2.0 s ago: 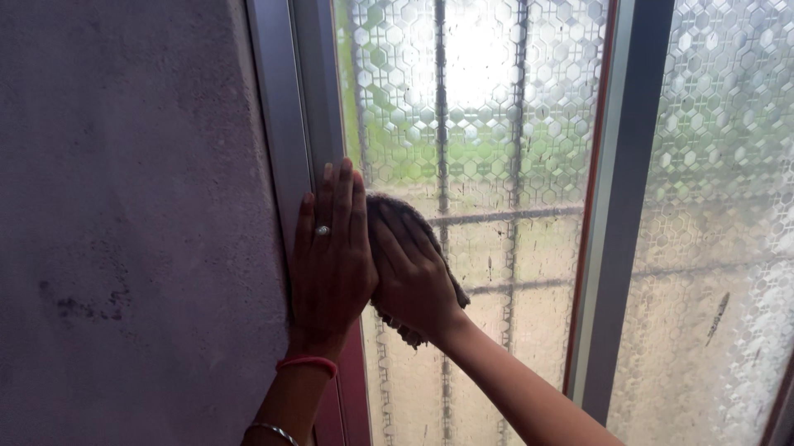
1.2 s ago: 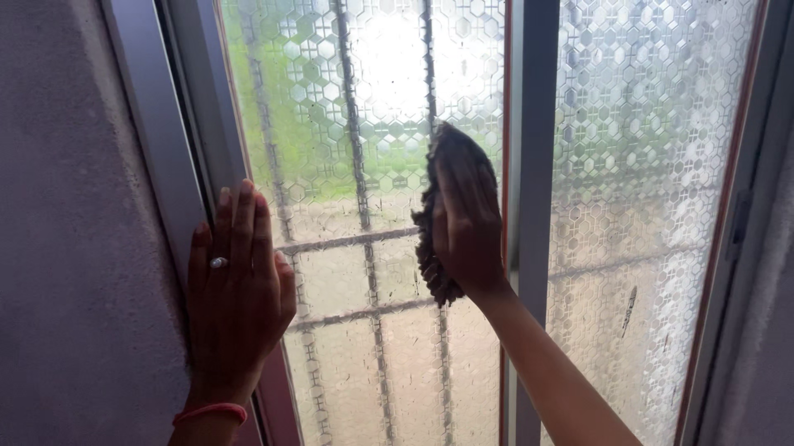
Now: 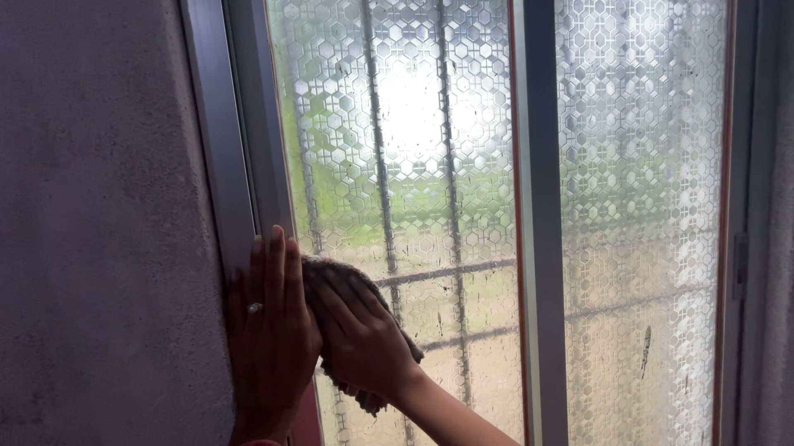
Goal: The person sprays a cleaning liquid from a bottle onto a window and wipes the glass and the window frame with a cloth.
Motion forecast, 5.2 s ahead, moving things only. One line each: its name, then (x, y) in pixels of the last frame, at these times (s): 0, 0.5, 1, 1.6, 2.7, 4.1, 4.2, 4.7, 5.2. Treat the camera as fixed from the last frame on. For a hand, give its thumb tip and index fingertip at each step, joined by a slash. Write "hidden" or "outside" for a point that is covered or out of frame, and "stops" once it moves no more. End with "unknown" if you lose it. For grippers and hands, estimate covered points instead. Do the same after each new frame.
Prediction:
grey-brown cleaning cloth: (360, 330) (433, 310) (441, 338) (437, 344) (487, 339) (375, 392) (382, 383) (449, 337) (455, 342)
left hand: (300, 291)/(290, 244) (339, 311)/(350, 264) (379, 311)/(368, 260) (378, 307)/(368, 261) (376, 307)/(367, 261) (355, 342)/(358, 289) (356, 342)/(358, 291) (366, 344)/(351, 294) (372, 348)/(349, 303)
right hand: (324, 322)/(313, 284) (416, 295)/(415, 256) (418, 323)/(415, 284) (406, 333)/(396, 298) (474, 333)/(483, 294) (325, 389)/(333, 350) (332, 380)/(341, 341) (440, 328)/(444, 293) (441, 337)/(446, 301)

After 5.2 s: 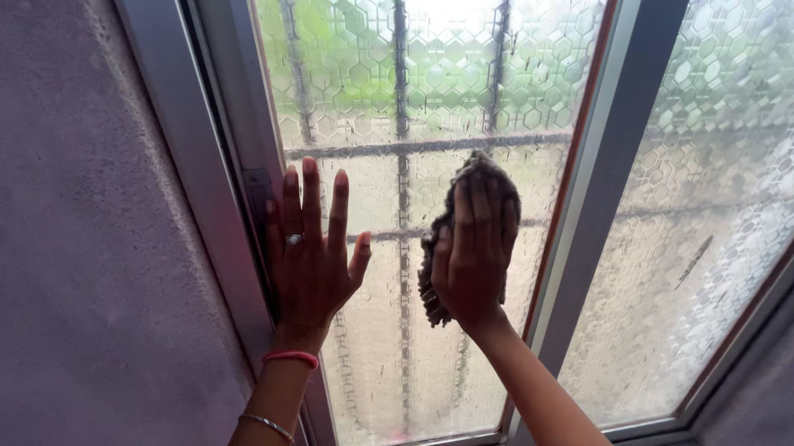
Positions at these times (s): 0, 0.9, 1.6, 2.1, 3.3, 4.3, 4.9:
grey-brown cleaning cloth: (469, 233) (407, 277) (503, 276) (414, 218) (335, 302) (307, 300) (277, 268)
left hand: (369, 230)/(341, 174) (348, 227)/(337, 179) (340, 238)/(336, 183) (283, 261)/(295, 203) (294, 317)/(279, 286) (289, 332)/(273, 276) (241, 317)/(223, 268)
right hand: (453, 226)/(466, 183) (366, 275)/(362, 239) (491, 270)/(514, 231) (384, 213)/(391, 174) (301, 308)/(288, 277) (262, 339)/(253, 298) (254, 281)/(241, 236)

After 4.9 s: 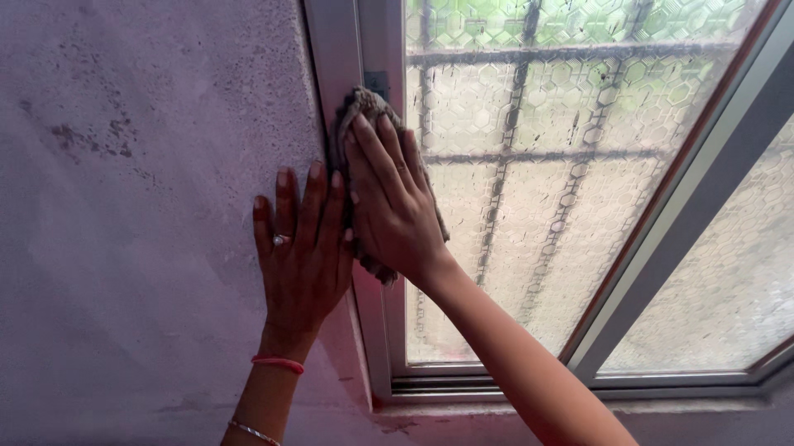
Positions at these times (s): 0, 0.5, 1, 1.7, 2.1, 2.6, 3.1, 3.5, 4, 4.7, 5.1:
grey-brown cleaning cloth: (385, 180) (385, 249) (394, 214) (433, 277) (451, 243) (570, 231) (575, 226) (530, 203) (469, 261) (546, 233) (570, 264)
left hand: (347, 226)/(333, 177) (354, 242)/(334, 185) (376, 236)/(350, 182) (407, 260)/(382, 217) (418, 263)/(385, 215) (437, 258)/(424, 214) (429, 237)/(402, 198) (428, 235)/(404, 198) (421, 236)/(405, 197) (416, 244)/(402, 202) (418, 245)/(401, 199)
right hand: (362, 192)/(354, 145) (360, 263)/(356, 230) (385, 211)/(388, 166) (391, 285)/(386, 255) (427, 232)/(434, 201) (561, 215)/(608, 186) (567, 226)/(606, 188) (504, 204)/(550, 163) (442, 271)/(443, 239) (544, 230)/(555, 196) (560, 261)/(591, 230)

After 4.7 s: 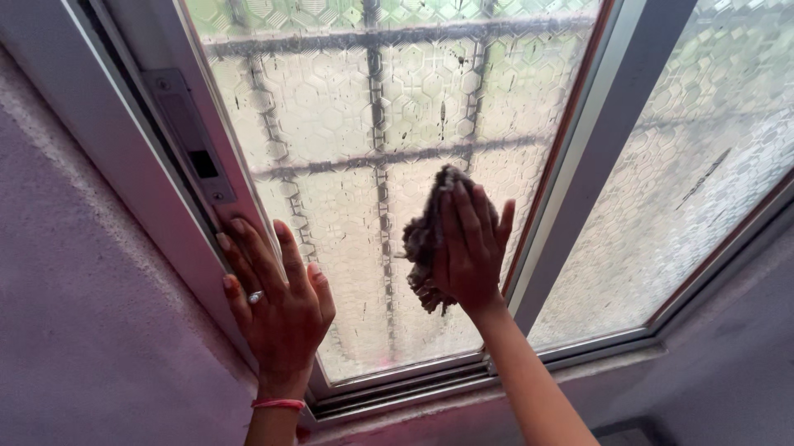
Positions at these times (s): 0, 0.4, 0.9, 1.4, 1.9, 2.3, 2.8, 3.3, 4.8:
grey-brown cleaning cloth: (444, 238) (475, 265) (410, 246) (385, 289) (474, 283) (421, 277) (352, 320) (361, 312) (327, 330)
left hand: (305, 267)/(274, 224) (306, 269)/(272, 221) (306, 265)/(273, 222) (320, 280)/(288, 232) (323, 320)/(307, 270) (312, 321)/(298, 283) (326, 322)/(310, 281) (338, 325)/(315, 284) (297, 359)/(283, 326)
right hand: (442, 235)/(448, 196) (466, 262)/(491, 227) (396, 248)/(411, 207) (363, 298)/(366, 265) (473, 280)/(504, 253) (413, 276)/(430, 245) (318, 331)/(323, 301) (342, 326)/(347, 299) (296, 354)/(299, 326)

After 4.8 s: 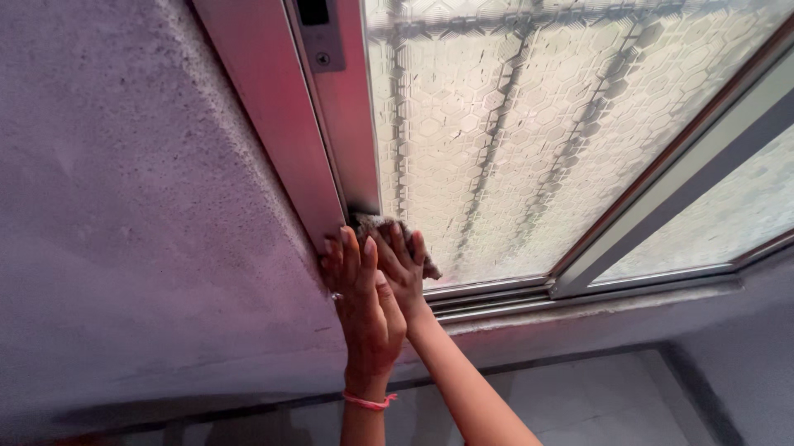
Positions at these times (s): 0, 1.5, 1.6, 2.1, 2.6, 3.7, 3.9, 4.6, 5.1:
grey-brown cleaning cloth: (395, 245) (539, 259) (534, 261) (523, 261) (360, 248) (452, 318) (484, 315) (547, 305) (555, 270)
left hand: (379, 275)/(367, 239) (446, 272)/(411, 243) (443, 270)/(408, 242) (427, 283)/(402, 251) (358, 340)/(336, 275) (406, 301)/(409, 265) (399, 301)/(401, 262) (417, 300)/(421, 259) (415, 288)/(421, 250)
right hand: (362, 267)/(365, 239) (521, 258)/(570, 231) (519, 263)/(564, 239) (512, 265)/(552, 242) (367, 276)/(361, 246) (415, 331)/(411, 316) (479, 320)/(473, 308) (578, 282)/(560, 271) (558, 265)/(570, 249)

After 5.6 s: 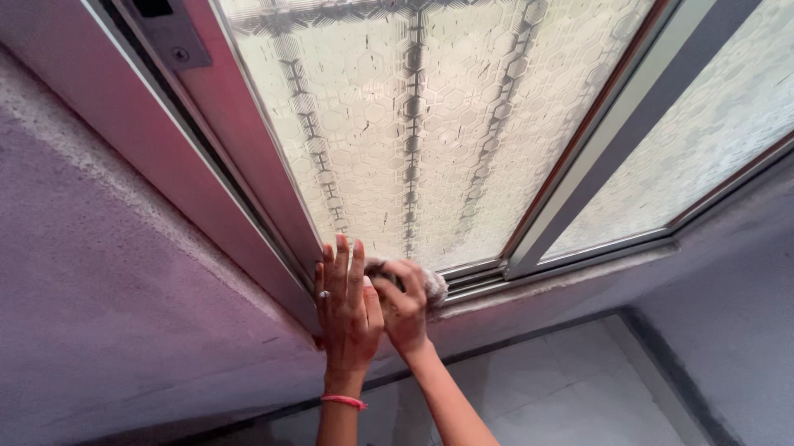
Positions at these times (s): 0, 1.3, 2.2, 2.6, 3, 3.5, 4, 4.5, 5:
grey-brown cleaning cloth: (409, 282) (464, 242) (488, 222) (499, 221) (418, 196) (363, 229) (501, 165) (433, 142) (432, 99)
left hand: (364, 283)/(357, 241) (375, 284)/(357, 244) (368, 258)/(345, 223) (363, 264)/(338, 233) (347, 261)/(304, 235) (361, 261)/(323, 228) (335, 225)/(286, 183) (326, 177)/(281, 113) (340, 116)/(282, 33)
right hand: (379, 282)/(379, 274) (463, 234)/(481, 213) (494, 218)/(507, 192) (503, 223)/(525, 200) (424, 199)/(434, 169) (354, 252)/(344, 225) (511, 145)/(525, 113) (444, 124)/(453, 92) (357, 115)/(345, 82)

